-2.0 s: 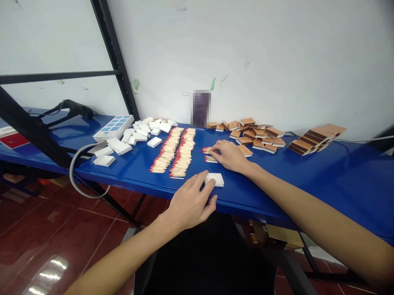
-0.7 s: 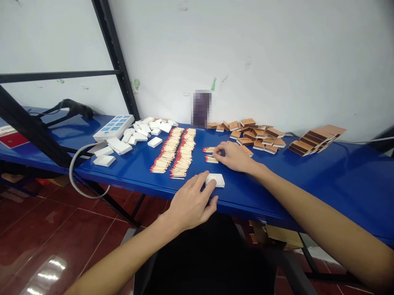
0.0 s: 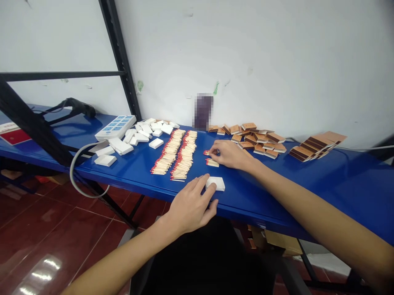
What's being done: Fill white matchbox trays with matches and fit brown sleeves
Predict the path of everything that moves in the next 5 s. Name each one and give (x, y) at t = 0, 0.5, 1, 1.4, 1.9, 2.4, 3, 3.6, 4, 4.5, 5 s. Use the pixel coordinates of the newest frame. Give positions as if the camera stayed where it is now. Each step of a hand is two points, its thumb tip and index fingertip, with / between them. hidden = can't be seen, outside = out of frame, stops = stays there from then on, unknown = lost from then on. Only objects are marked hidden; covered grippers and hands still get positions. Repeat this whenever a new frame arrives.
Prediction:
bunch of red-tipped matches: (210, 153) (210, 153) (210, 154) (210, 153) (211, 153) (211, 154) (211, 156) (214, 163) stops

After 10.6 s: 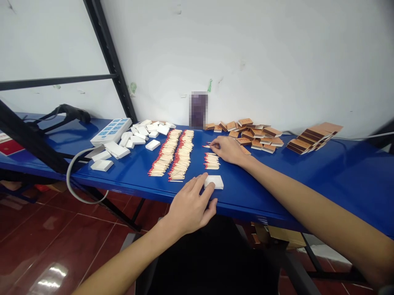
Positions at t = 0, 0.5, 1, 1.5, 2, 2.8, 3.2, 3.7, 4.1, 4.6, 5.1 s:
right hand: (212, 146)/(211, 146) (212, 147)/(211, 150) (212, 144)/(211, 146) (212, 149)/(211, 151) (212, 142)/(209, 143) (175, 182)/(174, 179) (175, 183)/(180, 183) (175, 182)/(182, 183) (185, 183)/(186, 187) (206, 153)/(209, 154) (213, 163)/(210, 146)

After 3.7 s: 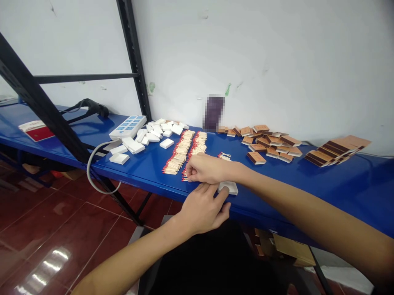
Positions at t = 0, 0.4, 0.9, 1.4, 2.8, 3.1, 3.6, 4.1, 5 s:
bunch of red-tipped matches: (225, 157) (225, 157) (225, 157) (224, 163) (228, 162) (229, 171) (231, 184) stops
left hand: (228, 204)/(227, 192) (227, 204)/(226, 191) (228, 204)/(227, 191) (229, 205)/(228, 191) (228, 210)/(231, 193) (228, 210)/(230, 193) (220, 193)/(222, 187) (223, 191)/(225, 185) (223, 192)/(227, 182)
right hand: (189, 180)/(195, 182) (199, 183)/(200, 186) (222, 155)/(224, 157) (227, 166)/(224, 149) (229, 167)/(229, 166) (233, 177)/(231, 175) (234, 187)/(226, 179) (234, 186)/(232, 186) (232, 184)/(234, 187)

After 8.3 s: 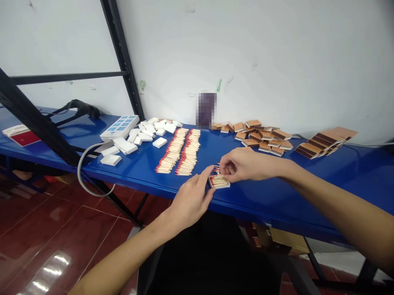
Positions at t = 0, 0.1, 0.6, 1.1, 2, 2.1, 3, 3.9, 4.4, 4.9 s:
left hand: (213, 189)/(215, 167) (214, 189)/(215, 169) (214, 189)/(219, 185) (214, 190)/(219, 187) (213, 194)/(218, 190) (212, 195)/(217, 190) (215, 185)/(213, 171) (216, 175)/(219, 176) (221, 184)/(223, 177) (220, 190)/(222, 183)
right hand: (226, 179)/(227, 180) (224, 181)/(225, 182) (222, 177)/(218, 176) (224, 171)/(224, 173) (223, 172)/(221, 173) (223, 174)/(221, 174) (216, 175)/(218, 178) (233, 163)/(225, 164) (224, 167)/(220, 163) (220, 167)/(223, 170)

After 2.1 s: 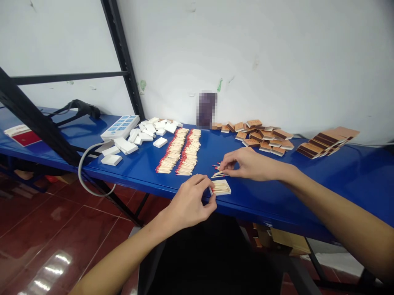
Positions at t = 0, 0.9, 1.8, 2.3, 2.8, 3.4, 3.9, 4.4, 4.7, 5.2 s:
left hand: (213, 194)/(218, 190) (216, 185)/(214, 171) (217, 175)/(220, 176) (222, 184)/(224, 177) (221, 190)/(222, 183) (222, 189)/(224, 180) (223, 190)/(224, 181) (227, 191)/(222, 183) stops
right hand: (224, 173)/(222, 174) (217, 175)/(219, 178) (234, 162)/(226, 164) (225, 167)/(221, 163) (221, 167)/(224, 169) (223, 165)/(220, 167) (221, 171)/(217, 169) (221, 170)/(220, 172) (223, 171)/(222, 171) (226, 172)/(225, 173)

